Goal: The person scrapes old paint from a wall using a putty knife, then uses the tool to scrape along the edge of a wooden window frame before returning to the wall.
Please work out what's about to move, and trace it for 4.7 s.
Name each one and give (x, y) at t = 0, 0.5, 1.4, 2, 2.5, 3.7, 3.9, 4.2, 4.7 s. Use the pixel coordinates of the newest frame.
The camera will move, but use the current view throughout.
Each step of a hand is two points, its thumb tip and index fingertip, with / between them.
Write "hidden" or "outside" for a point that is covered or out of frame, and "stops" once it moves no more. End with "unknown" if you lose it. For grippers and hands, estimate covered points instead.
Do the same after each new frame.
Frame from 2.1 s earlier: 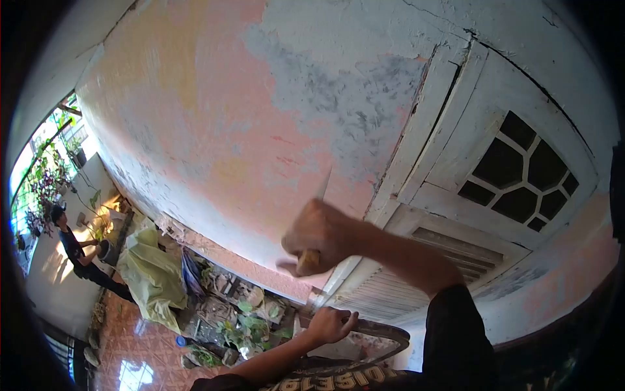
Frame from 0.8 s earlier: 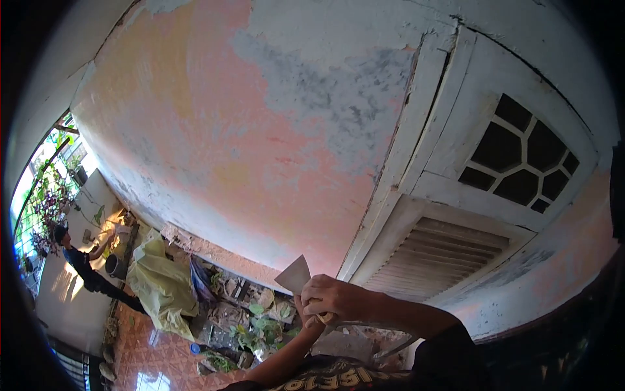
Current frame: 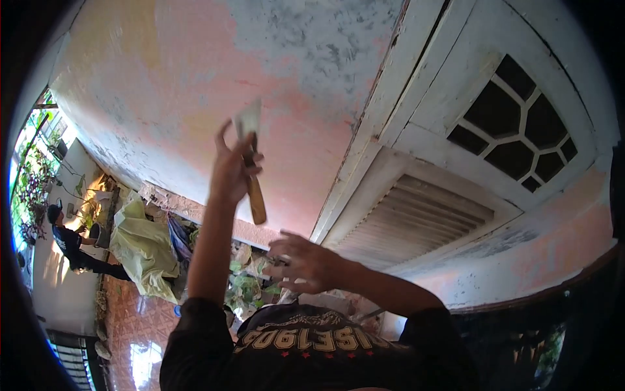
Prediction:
putty knife with wooden handle: (251, 156) (229, 40) (223, 38) (223, 37) (211, 30) (215, 36) (215, 33) (219, 32) (216, 28)
left hand: (250, 138)/(231, 122) (242, 7)/(224, 1) (239, 3)/outside (239, 2)/outside outside outside outside outside outside
right hand: (282, 286)/(267, 272) (302, 296)/(288, 286) (306, 302)/(293, 286) (306, 304)/(292, 284) stops

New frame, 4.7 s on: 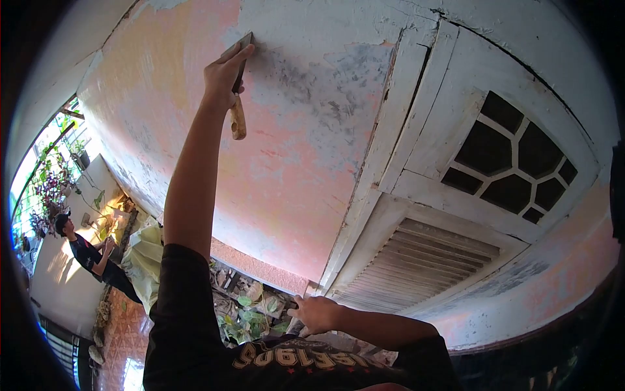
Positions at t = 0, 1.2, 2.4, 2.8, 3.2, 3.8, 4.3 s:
putty knife with wooden handle: (236, 84) (241, 83) (234, 85) (237, 85) (238, 92) (288, 261) (322, 189)
left hand: (254, 48)/(243, 49) (254, 46)/(242, 46) (250, 45)/(239, 45) (252, 45)/(240, 45) (255, 56)/(247, 55) (287, 247)/(284, 233) (340, 318)/(326, 312)
right hand: (305, 336)/(293, 313) (305, 336)/(295, 313) (307, 333)/(295, 312) (307, 335)/(295, 312) (307, 336)/(295, 311) (287, 293)/(294, 284) (317, 213)/(316, 207)

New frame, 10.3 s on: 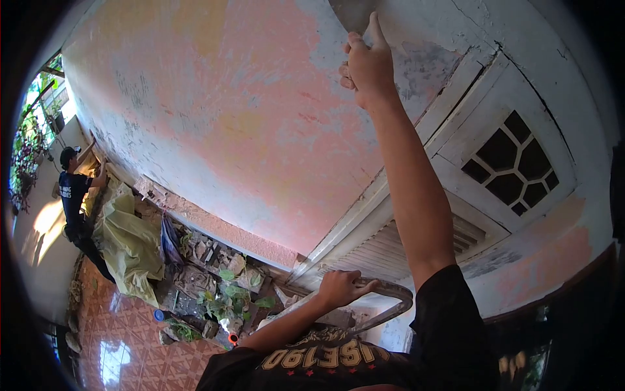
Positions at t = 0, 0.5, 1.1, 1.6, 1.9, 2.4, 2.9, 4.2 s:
putty knife with wooden handle: (355, 33) (356, 38) (361, 36) (359, 35) (359, 33) (351, 37) (377, 79) (416, 188)
left hand: (377, 286)/(352, 285) (377, 285)/(352, 286) (377, 285)/(354, 285) (377, 285)/(353, 285) (376, 285)/(353, 284) (376, 286)/(351, 286) (377, 285)/(354, 285) (364, 274)/(355, 279)
right hand: (352, 39)/(374, 19) (352, 42)/(375, 22) (356, 39)/(380, 21) (353, 37)/(379, 14) (354, 37)/(378, 17) (348, 41)/(371, 22) (374, 91)/(398, 64) (407, 199)/(423, 182)

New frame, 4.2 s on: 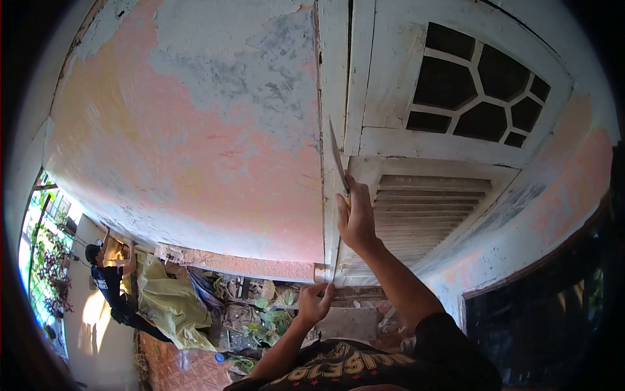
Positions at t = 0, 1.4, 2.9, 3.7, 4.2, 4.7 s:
putty knife with wooden handle: (344, 181) (318, 182) (314, 187) (318, 187) (311, 180) (281, 134)
right hand: (340, 197)/(347, 171) (324, 196)/(322, 185) (324, 202)/(324, 192) (326, 203)/(328, 201) (321, 195)/(325, 198) (284, 161)/(290, 162)

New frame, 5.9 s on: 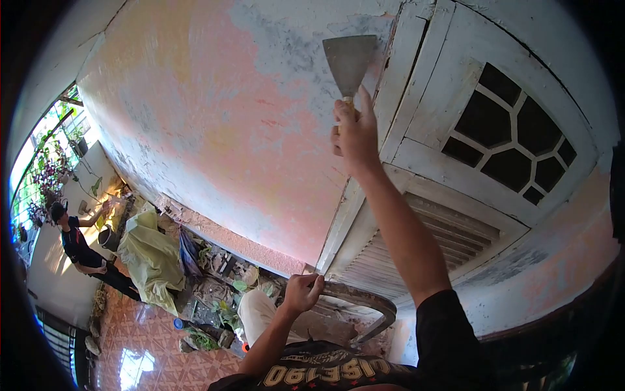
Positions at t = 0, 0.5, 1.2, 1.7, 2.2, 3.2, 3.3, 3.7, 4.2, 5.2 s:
putty knife with wooden handle: (348, 95) (323, 91) (317, 96) (313, 97) (312, 97) (316, 98) (317, 96) (315, 92) (315, 91) (314, 97)
right hand: (336, 104)/(351, 84) (311, 95)/(312, 104) (303, 98)/(303, 105) (300, 98)/(298, 104) (300, 99)/(298, 103) (304, 99)/(303, 106) (305, 98)/(304, 104) stops

